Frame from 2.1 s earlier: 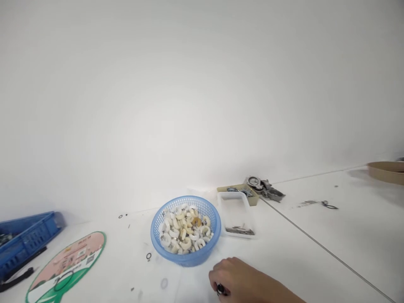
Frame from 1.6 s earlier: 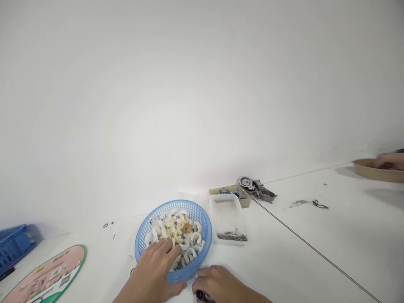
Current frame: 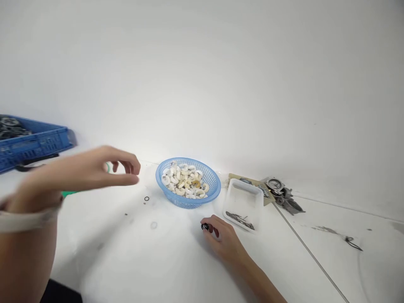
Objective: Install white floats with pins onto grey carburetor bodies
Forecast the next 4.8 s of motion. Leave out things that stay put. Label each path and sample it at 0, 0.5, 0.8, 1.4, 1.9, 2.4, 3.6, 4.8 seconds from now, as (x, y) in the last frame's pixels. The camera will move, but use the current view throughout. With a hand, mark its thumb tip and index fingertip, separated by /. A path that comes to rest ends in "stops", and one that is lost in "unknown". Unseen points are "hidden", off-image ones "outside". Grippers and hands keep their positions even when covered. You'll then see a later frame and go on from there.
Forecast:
small black plastic lever: (206, 226) (205, 224) (207, 226) (205, 233) (189, 239) (192, 241) (193, 239) (194, 237)
clear plastic bag: (126, 231) (125, 217) (133, 197) (132, 194) stops
right hand: (207, 229)/(201, 227) (210, 230)/(203, 228) (213, 232)/(205, 231) (209, 236)/(203, 232) (192, 237)/(188, 233) (196, 240)/(192, 234) (207, 227)/(206, 232) (259, 204)/(263, 207)

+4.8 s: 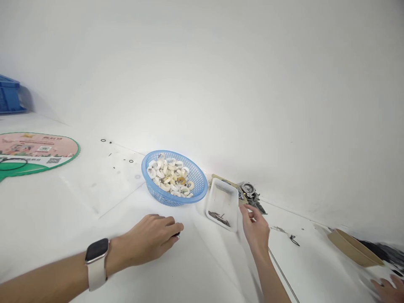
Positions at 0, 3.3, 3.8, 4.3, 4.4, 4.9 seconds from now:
small black plastic lever: (177, 235) (179, 225) (179, 225) (185, 232) (186, 232) (182, 237)
right hand: (241, 205)/(241, 208) (190, 221)/(185, 219) (183, 230)/(178, 221) (185, 236)/(179, 229) (187, 234)/(182, 232) (186, 237)/(183, 243)

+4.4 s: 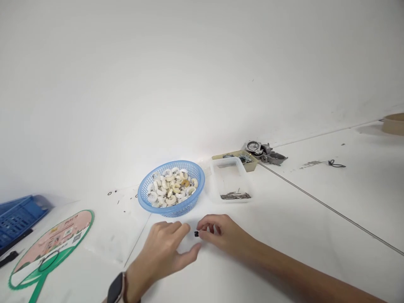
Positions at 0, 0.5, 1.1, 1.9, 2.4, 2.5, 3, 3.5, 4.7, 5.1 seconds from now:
small black plastic lever: (197, 233) (192, 240) (194, 239) (193, 237) (195, 240) (195, 242) (195, 241) (196, 245) (196, 243) (195, 247)
left hand: (192, 241)/(186, 237) (194, 245)/(193, 243) (188, 241)/(194, 239) (187, 241)/(192, 239) (188, 243)/(193, 241) (188, 244)/(192, 242) (190, 247)/(193, 238) (189, 250)/(194, 245) (188, 248)/(191, 242) (186, 250)/(192, 245)
right hand: (200, 234)/(196, 235) (195, 238)/(198, 246) (195, 234)/(197, 245) (195, 239)/(198, 243) (197, 249)/(193, 240) (198, 251)/(194, 242) (194, 250)/(197, 244) (195, 255)/(200, 249) (193, 246)/(199, 247) (192, 251)/(200, 251)

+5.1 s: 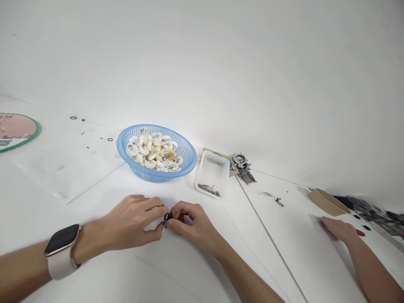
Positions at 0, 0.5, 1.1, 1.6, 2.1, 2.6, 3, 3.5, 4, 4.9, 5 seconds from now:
small black plastic lever: (167, 217) (167, 217) (168, 217) (166, 218) (165, 219) (166, 222) (166, 222) (174, 186) stops
grey carburetor body: hidden hidden hidden hidden hidden hidden hidden (32, 139) (56, 149) (137, 229) (138, 227)
left hand: (158, 217)/(167, 216) (157, 218)/(167, 215) (157, 218)/(166, 216) (156, 219)/(163, 219) (154, 218)/(164, 218) (155, 217)/(168, 216) (157, 216)/(163, 218) (111, 147)/(110, 151) (66, 154)/(55, 148) (149, 246)/(141, 229) (148, 251)/(142, 224)
right hand: (166, 222)/(171, 223) (166, 221)/(170, 223) (166, 220)/(170, 222) (165, 225)/(169, 227) (164, 226)/(170, 227) (167, 225)/(170, 227) (169, 225)/(168, 227) (208, 186)/(202, 183) (227, 191)/(221, 198) (219, 183)/(213, 190) (218, 184)/(212, 190)

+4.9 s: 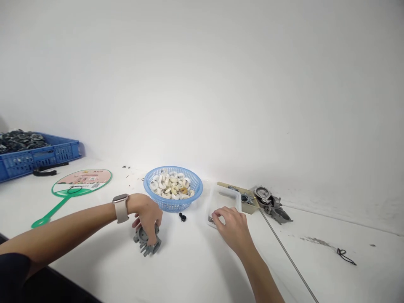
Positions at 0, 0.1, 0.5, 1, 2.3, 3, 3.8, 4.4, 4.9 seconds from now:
thin metal pin: hidden hidden hidden hidden hidden hidden hidden (184, 208) (153, 218)
left hand: (151, 247)/(149, 237) (150, 247)/(150, 234) (167, 188)/(167, 184) (169, 186)/(166, 184) (144, 233)/(152, 222) (143, 237)/(153, 221) (146, 233)/(144, 226) (148, 231)/(149, 226) (147, 228)/(150, 221)
right hand: (217, 213)/(215, 221) (216, 214)/(214, 221) (215, 214)/(211, 222) (210, 216)/(208, 223) (215, 211)/(218, 215) (214, 211)/(217, 215) (218, 217)/(214, 219) (182, 207)/(185, 209) (154, 215)/(157, 216)

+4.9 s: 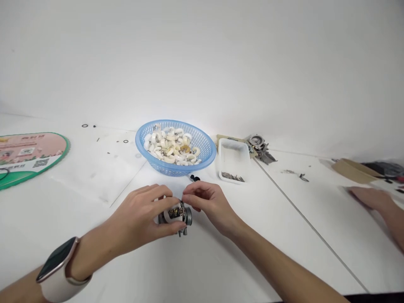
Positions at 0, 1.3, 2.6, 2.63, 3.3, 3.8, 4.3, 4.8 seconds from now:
thin metal pin: (182, 201) (182, 205) (185, 209) (185, 209) (186, 206) (187, 213) stops
left hand: (179, 217)/(180, 206) (175, 221)/(182, 208) (173, 221)/(189, 210) (172, 221)/(189, 210) (173, 220)/(186, 209) stops
right hand: (183, 198)/(184, 196) (183, 202)/(183, 204) (185, 202)/(184, 205) (185, 202)/(184, 205) (188, 197)/(185, 205) (192, 196)/(186, 200) stops

